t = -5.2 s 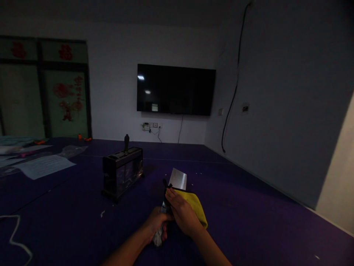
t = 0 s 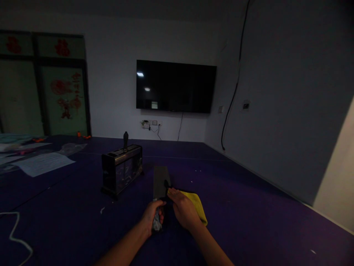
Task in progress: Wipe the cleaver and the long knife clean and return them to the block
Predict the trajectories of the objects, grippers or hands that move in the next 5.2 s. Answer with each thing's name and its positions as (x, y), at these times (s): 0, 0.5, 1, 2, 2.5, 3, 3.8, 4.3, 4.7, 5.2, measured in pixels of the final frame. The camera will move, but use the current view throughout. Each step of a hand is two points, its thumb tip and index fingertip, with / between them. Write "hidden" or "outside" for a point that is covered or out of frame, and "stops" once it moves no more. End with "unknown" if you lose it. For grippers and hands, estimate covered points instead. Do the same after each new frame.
steel cleaver with patterned handle: hidden hidden (161, 190) (163, 184) (176, 186) (179, 189) (180, 199) (147, 125) (130, 124) (130, 127)
yellow and grey cloth: (191, 204) (192, 204) (193, 204) (190, 210) (196, 209) stops
right hand: (176, 205)/(165, 194) (177, 204)/(166, 193) (179, 202)/(169, 194) (182, 192)/(179, 187) (170, 200)/(175, 207) (177, 192)/(178, 208) (183, 187)/(183, 196) (185, 186)/(176, 202) (189, 187)/(174, 204) (189, 186)/(174, 203)

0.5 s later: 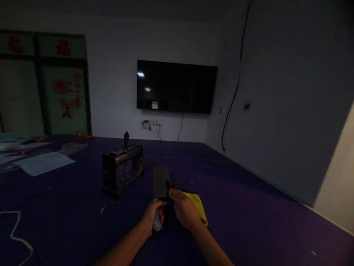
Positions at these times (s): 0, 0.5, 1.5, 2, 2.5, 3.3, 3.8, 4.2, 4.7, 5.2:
steel cleaver with patterned handle: hidden (161, 190) (163, 184) (176, 186) (179, 189) (180, 199) (145, 126) (129, 125) (128, 127) (130, 128)
yellow and grey cloth: (192, 204) (194, 205) (191, 210) (196, 210) stops
right hand: (177, 204)/(166, 193) (180, 202)/(169, 194) (182, 193)/(180, 187) (171, 200)/(175, 207) (178, 192)/(178, 208) (184, 187)/(183, 197) (185, 186)/(176, 203) (189, 187)/(174, 204) stops

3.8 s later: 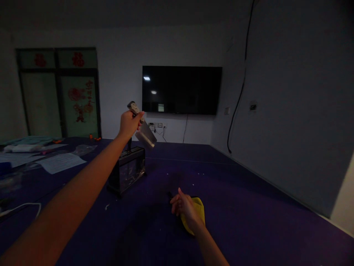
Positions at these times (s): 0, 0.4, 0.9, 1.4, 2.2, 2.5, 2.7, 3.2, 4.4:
steel cleaver with patterned handle: (143, 130) (130, 129) (129, 131) (131, 131) (133, 137) (136, 140) (141, 140) (141, 142) (139, 142)
long thin knife with black handle: (129, 146) (129, 146) (129, 146) (129, 146) (129, 146) (129, 146) (129, 146) (129, 146) (128, 108)
left hand: (143, 113)/(141, 119) (134, 113)/(131, 117) (133, 117)/(130, 121) (136, 117)/(131, 122) (139, 124)/(137, 127) (144, 129)/(141, 133) (146, 137)/(143, 141) (145, 144)/(142, 147) (132, 93)/(125, 95)
right hand: (181, 187)/(172, 203) (186, 188)/(171, 204) (186, 188)/(171, 204) (187, 187)/(172, 202) (186, 187)/(173, 203) (186, 188)/(173, 203) (186, 187)/(174, 203) (186, 187)/(173, 202) (182, 200)/(181, 202)

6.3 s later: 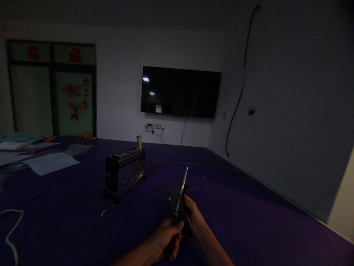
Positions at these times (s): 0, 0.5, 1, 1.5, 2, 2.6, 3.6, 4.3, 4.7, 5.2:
right hand: (182, 199)/(179, 197) (179, 202)/(175, 203) (178, 200)/(174, 205) (177, 202)/(176, 204) (177, 200)/(174, 202) (178, 201)/(175, 203) (178, 202)/(176, 204) (178, 203)/(175, 205) (179, 199)/(177, 201) (187, 194)/(185, 194)

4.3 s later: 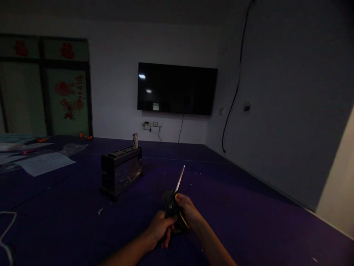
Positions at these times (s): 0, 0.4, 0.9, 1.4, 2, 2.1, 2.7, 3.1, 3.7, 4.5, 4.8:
yellow and grey cloth: (176, 209) (177, 207) (181, 205) (181, 206) (181, 207) (181, 207) (180, 209) (181, 208) (182, 207) stops
long thin knife with black handle: (174, 199) (176, 200) (179, 203) (179, 204) (178, 201) (178, 201) (176, 202) (177, 202) (180, 205) stops
left hand: (177, 214)/(174, 227) (178, 216)/(174, 226) (181, 219)/(176, 228) (181, 220)/(176, 229) (180, 219)/(175, 228) (180, 219)/(175, 227) (179, 218)/(175, 229) (180, 219)/(176, 228) (182, 224)/(177, 231) stops
right hand: (174, 199)/(171, 201) (175, 195)/(173, 197) (183, 190)/(181, 190) unknown

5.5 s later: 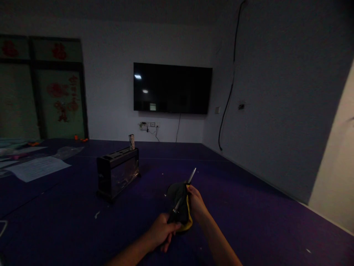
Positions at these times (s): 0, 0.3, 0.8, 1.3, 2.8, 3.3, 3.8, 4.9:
yellow and grey cloth: (181, 205) (183, 203) (189, 201) (187, 201) (181, 203) (183, 203) hidden (186, 202)
long thin knife with black handle: (178, 204) (180, 205) (183, 207) (181, 208) (178, 206) (180, 206) (187, 208) (182, 207)
left hand: (181, 223)/(176, 231) (183, 224)/(176, 232) (184, 227)/(176, 235) (182, 227)/(175, 236) (181, 224)/(175, 231) (182, 224)/(176, 233) (185, 231)/(177, 238) (183, 228)/(175, 237)
right hand: (184, 187)/(183, 189) (188, 186)/(187, 187) (194, 187)/(195, 184) (193, 184)/(191, 185) (186, 185)/(184, 187) (188, 186)/(187, 186) unknown

